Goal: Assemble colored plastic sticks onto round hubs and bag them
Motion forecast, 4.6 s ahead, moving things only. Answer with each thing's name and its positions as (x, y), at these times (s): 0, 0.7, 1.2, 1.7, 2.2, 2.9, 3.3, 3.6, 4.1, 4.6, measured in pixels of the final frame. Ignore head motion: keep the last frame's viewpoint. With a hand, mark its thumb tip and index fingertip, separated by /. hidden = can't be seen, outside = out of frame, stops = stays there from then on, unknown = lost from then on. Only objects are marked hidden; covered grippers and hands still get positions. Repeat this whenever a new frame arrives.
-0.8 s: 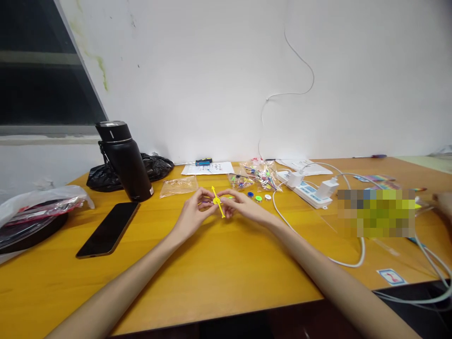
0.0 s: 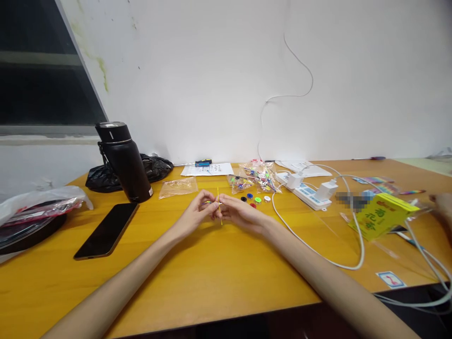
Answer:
yellow plastic stick: (220, 205) (219, 196) (218, 191) (215, 200) (215, 201) (218, 201) stops
yellow round hub: (218, 203) (203, 201) (194, 199) hidden hidden (216, 204) (235, 194) (240, 192) (265, 203) (267, 201)
left hand: (219, 203)/(216, 203) (211, 199)/(210, 201) (206, 191)/(203, 194) (191, 189)/(187, 185) (196, 188)/(195, 186) (214, 199)/(216, 200) (209, 196)/(215, 202) (208, 195)/(214, 202) (207, 197)/(213, 201) (205, 197)/(209, 198)
right hand: (219, 200)/(219, 207) (221, 199)/(216, 200) (228, 190)/(226, 191) (227, 199)/(225, 199) (228, 202)/(224, 202) (215, 210)/(213, 202) (229, 193)/(240, 198) (234, 189)/(245, 198) (264, 207)/(264, 203) (262, 205)/(262, 203)

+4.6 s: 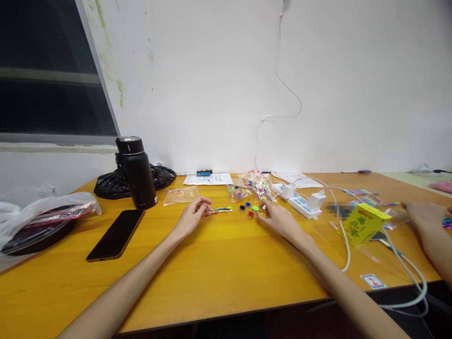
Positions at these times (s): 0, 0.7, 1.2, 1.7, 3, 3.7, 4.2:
black round hub: (242, 207) (242, 207) (242, 207) hidden (221, 213) (204, 201) (202, 202)
left hand: (208, 204)/(211, 205) (199, 203)/(202, 202) (151, 209)/(150, 208) (138, 215)/(132, 220) (221, 212)/(222, 212) (208, 201)/(205, 198) (208, 202)/(204, 200)
right hand: (259, 213)/(259, 211) (225, 221)/(223, 223) (227, 218)/(225, 219) (242, 205)/(239, 203) (223, 217)/(220, 214) (232, 213)/(227, 213) (233, 211)/(231, 211)

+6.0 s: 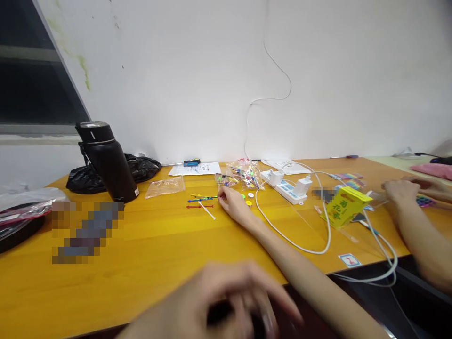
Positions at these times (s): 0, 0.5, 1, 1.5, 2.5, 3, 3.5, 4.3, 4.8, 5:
black round hub: hidden (203, 190) (201, 190) (203, 191) (202, 193) (211, 199) (213, 202) (152, 205) (147, 208) (145, 209)
black plastic stick: hidden (211, 183) (201, 190) (200, 191) (199, 193) (211, 199) (213, 204) (150, 208) (146, 209) (144, 209)
left hand: (250, 274)/(277, 263) (203, 191)/(202, 186) (202, 194)/(201, 187) (206, 197)/(205, 190) (205, 196)/(203, 192) (211, 204)/(211, 196) (214, 206)/(212, 201) (157, 208)/(154, 203) unknown
right hand: (221, 198)/(219, 199) (217, 191)/(219, 192) (210, 197)/(210, 197) (211, 196)/(210, 197) (208, 200)/(208, 200) (214, 189)/(215, 192) (210, 193)/(210, 196) (213, 199)/(209, 200) (212, 204)/(206, 206) (212, 205)/(207, 207)

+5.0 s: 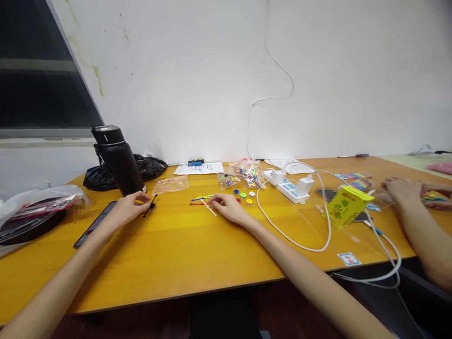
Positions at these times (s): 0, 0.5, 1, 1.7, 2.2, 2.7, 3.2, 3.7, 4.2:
white round hub: (251, 193) (251, 193) (236, 195) (208, 197) (205, 197) (196, 192) stops
white plastic stick: (209, 208) (209, 208) (209, 208) (209, 208) (209, 208) (204, 204) (205, 205) (207, 197) (209, 189)
left hand: (152, 204)/(150, 201) (180, 191)/(182, 190) (192, 196)/(196, 197) (206, 201)/(208, 199) (207, 204)/(207, 200) (200, 192)/(196, 190) (201, 193)/(198, 189) (201, 192)/(199, 190) (203, 195)/(200, 195)
right hand: (213, 203)/(208, 205) (211, 207)/(207, 209) (247, 186)/(246, 187) (212, 199)/(213, 198) (208, 204)/(210, 202) (209, 207)/(208, 208) (210, 207)/(210, 208) (212, 200)/(212, 202) (213, 193)/(211, 191)

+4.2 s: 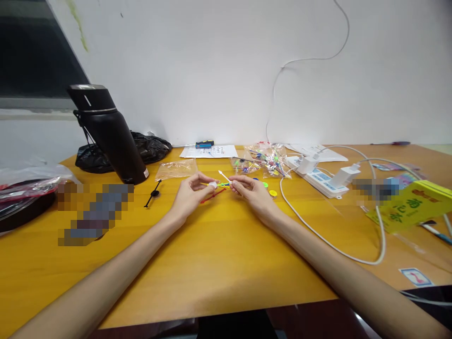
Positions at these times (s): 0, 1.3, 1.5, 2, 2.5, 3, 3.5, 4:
white round hub: (213, 185) (222, 188) (221, 188) (213, 184) (212, 185) (211, 187) (216, 182) (181, 186)
white plastic stick: (227, 178) (218, 187) (219, 186) (212, 183) (212, 184) (211, 186) (217, 183) (181, 187)
left hand: (220, 186)/(214, 184) (226, 192)/(223, 186) (225, 190)/(222, 186) (218, 183)/(212, 179) (218, 184)/(212, 182) (217, 186)/(210, 183) (219, 183)/(213, 181) (188, 187)/(182, 183)
right hand: (232, 183)/(228, 180) (224, 191)/(227, 187) (224, 192)/(226, 188) (224, 192)/(223, 192) (223, 194)/(222, 195) (220, 198)/(220, 198) (218, 204)/(217, 205) (220, 205)/(219, 207)

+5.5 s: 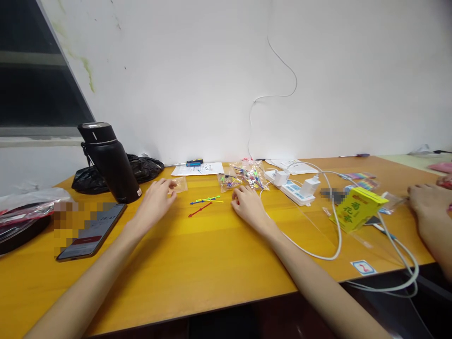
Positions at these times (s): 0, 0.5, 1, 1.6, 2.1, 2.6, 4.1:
red round hub: hidden (218, 199) (190, 191) (194, 194) (199, 193) (204, 196) (197, 193)
red plastic stick: (200, 209) (200, 209) (200, 209) (201, 216) (207, 193) (205, 195) (198, 196)
left hand: (174, 192)/(176, 188) (207, 203)/(209, 200) (196, 190)/(194, 188) (197, 191)/(196, 189) (199, 194)/(202, 190) (205, 200)/(209, 193) (202, 195)/(201, 190)
right hand: (237, 199)/(234, 199) (216, 203)/(215, 202) (207, 213)/(203, 207) (205, 214)/(206, 214) (213, 195)/(212, 195) (209, 203)/(209, 200) (204, 208)/(208, 207)

